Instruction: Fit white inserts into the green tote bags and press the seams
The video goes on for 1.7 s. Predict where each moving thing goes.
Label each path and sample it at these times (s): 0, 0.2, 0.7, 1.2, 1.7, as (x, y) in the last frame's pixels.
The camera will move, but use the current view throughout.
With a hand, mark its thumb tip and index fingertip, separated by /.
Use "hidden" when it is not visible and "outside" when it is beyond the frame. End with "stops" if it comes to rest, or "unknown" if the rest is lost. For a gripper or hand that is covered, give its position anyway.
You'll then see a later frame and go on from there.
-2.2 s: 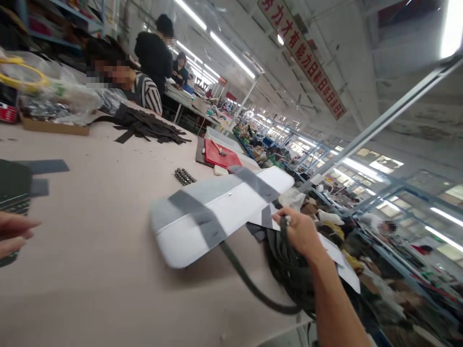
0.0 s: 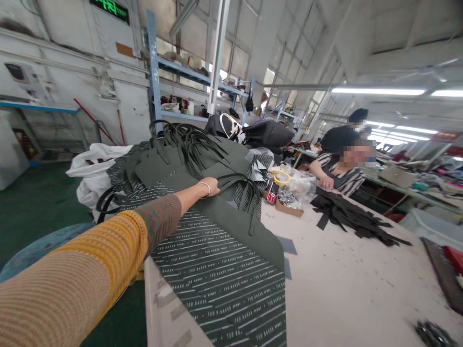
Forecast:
green bag panel with white backing and strap: (217, 246) (225, 258) outside outside outside
left hand: (220, 192)/(217, 188) (223, 197)/(219, 194) outside outside outside

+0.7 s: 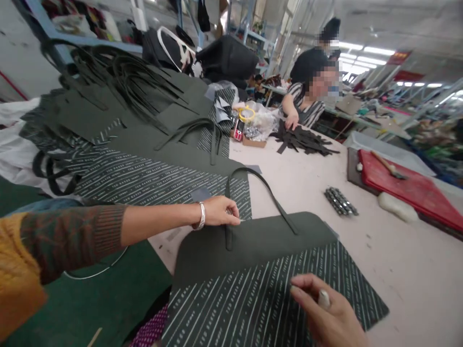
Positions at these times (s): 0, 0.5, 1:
green bag panel with white backing and strap: (268, 280) (271, 291) (267, 288)
white-handled hand tool: (324, 299) (304, 272) (302, 270)
left hand: (237, 224)/(236, 220) (260, 232)/(255, 218) (256, 235)/(255, 221)
right hand: (291, 285)/(292, 291) (288, 273)/(286, 274) (283, 270)/(282, 274)

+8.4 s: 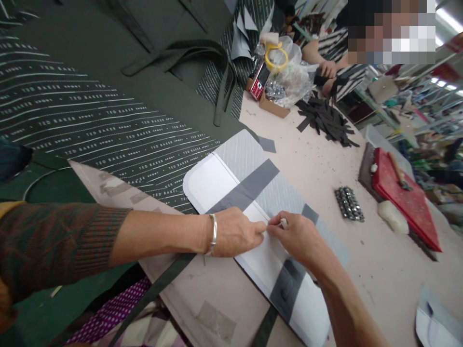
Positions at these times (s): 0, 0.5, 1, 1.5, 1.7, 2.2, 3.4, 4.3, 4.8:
white-handled hand tool: (297, 246) (300, 255) (300, 252) (298, 254) (328, 262) (320, 255) (317, 249) (297, 214) (276, 197)
left hand: (248, 239)/(254, 240) (253, 244)/(253, 241) (253, 242)/(255, 241) (251, 242)/(253, 241) (252, 237)/(256, 237) (258, 233)/(267, 233) (258, 230)/(264, 233) (254, 227)/(255, 229) unknown
right hand: (275, 228)/(271, 230) (275, 225)/(272, 229) (273, 225)/(269, 227) (278, 227)/(275, 228) (326, 227)/(318, 222) (353, 242)/(346, 247) (345, 232)/(333, 234) (290, 188)/(283, 196) (262, 181)/(258, 192)

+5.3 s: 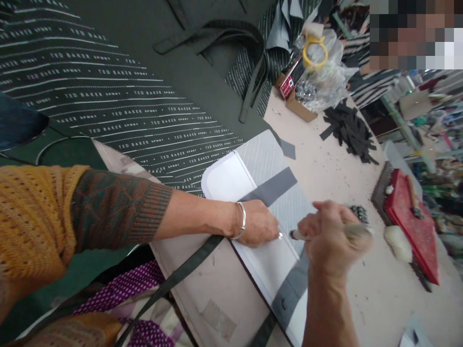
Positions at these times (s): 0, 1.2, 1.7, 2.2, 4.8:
green bag panel with white backing and strap: (275, 227) (353, 299) outside stops
green bag panel with white backing and strap: (156, 111) (156, 111) (156, 111) (156, 111) (209, 144)
white-handled hand tool: (329, 233) hidden outside outside hidden

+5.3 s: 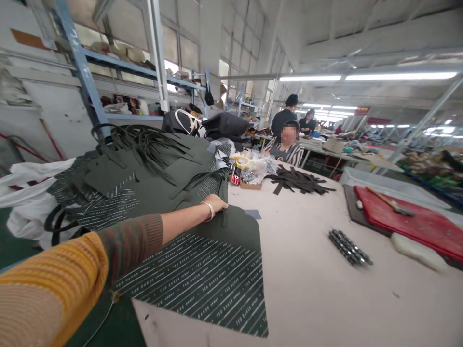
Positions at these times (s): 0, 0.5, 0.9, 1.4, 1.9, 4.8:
green bag panel with white backing and strap: (203, 255) outside outside outside outside hidden
left hand: (229, 208)/(224, 208) (275, 318)/(272, 299) (250, 311)/(258, 293) (263, 299)/(260, 287) (267, 307)/(261, 302) unknown

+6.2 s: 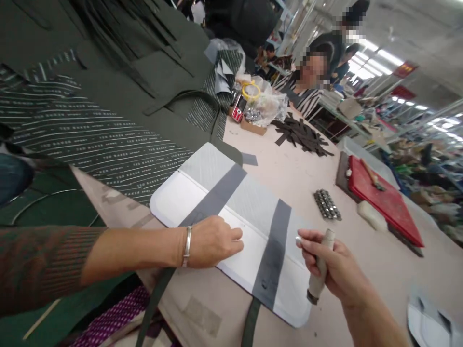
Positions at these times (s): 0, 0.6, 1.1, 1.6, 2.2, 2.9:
green bag panel with white backing and strap: (235, 227) (229, 223) (231, 221) (230, 220) stops
white-handled hand tool: (320, 267) (268, 239) (267, 236) (262, 228) (253, 227) (263, 237)
right hand: (299, 237)/(297, 233) (247, 223)/(250, 225) (246, 224)/(248, 222) (245, 224)/(247, 227) (244, 226)/(238, 227) (243, 223)/(247, 229)

